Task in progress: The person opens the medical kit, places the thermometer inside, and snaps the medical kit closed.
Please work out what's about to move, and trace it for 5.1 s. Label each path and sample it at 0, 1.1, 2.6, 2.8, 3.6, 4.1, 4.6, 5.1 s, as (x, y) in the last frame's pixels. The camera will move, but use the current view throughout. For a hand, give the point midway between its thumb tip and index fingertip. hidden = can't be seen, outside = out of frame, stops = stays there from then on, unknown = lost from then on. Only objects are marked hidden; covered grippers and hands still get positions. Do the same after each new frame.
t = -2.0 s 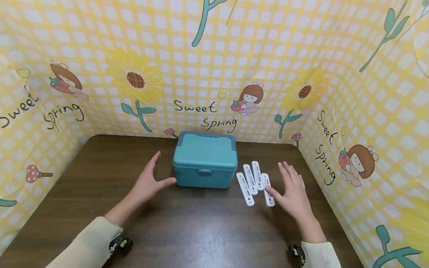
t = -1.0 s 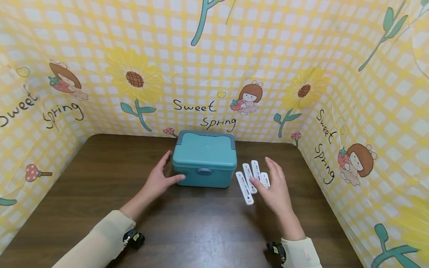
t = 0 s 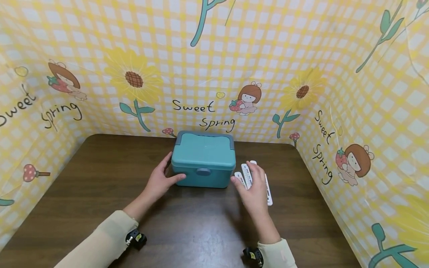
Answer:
right hand: (232, 169) (208, 176) (200, 171) stops

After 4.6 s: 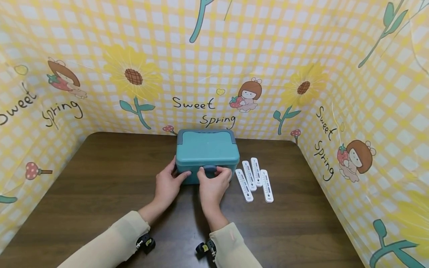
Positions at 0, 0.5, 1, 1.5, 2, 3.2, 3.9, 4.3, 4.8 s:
right hand: (201, 167) (201, 167) (203, 167) (204, 168) (204, 171) (203, 173) (211, 176) (223, 172) (234, 165)

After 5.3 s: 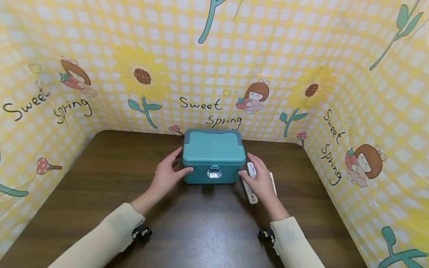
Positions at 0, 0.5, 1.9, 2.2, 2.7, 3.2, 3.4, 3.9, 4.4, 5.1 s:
left hand: (181, 157) (182, 156) (178, 158) (179, 151) (179, 140) (180, 134) (181, 133) (181, 136) (180, 138) (179, 140)
right hand: (235, 162) (234, 162) (234, 163) (236, 157) (238, 146) (237, 138) (235, 138) (233, 139) (232, 141) (232, 143)

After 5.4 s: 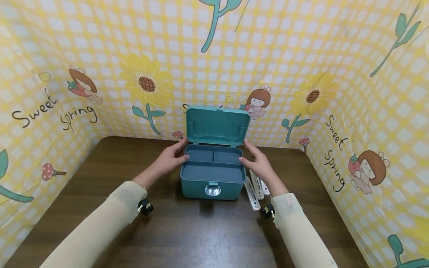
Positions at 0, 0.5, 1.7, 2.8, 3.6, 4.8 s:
left hand: (182, 145) (181, 149) (182, 151) (181, 153) stops
right hand: (234, 148) (234, 152) (233, 153) stops

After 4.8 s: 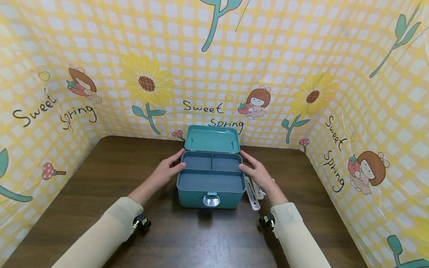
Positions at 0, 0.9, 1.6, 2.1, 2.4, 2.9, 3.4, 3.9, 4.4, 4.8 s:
left hand: (179, 155) (179, 155) (175, 165) (178, 174) stops
right hand: (232, 157) (235, 157) (248, 164) (263, 176) (267, 184) (269, 190) (269, 194) (269, 198) (268, 203) (272, 202)

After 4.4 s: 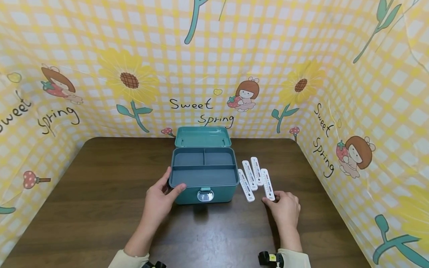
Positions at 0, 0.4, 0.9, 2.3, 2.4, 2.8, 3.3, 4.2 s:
thermometer in white case: (267, 185) (270, 183) (270, 175) (260, 155) (258, 155) (244, 157) (231, 160) (214, 167)
right hand: (261, 195) (266, 194) (267, 186) (264, 164) (261, 164) (251, 164) (239, 164) (222, 166)

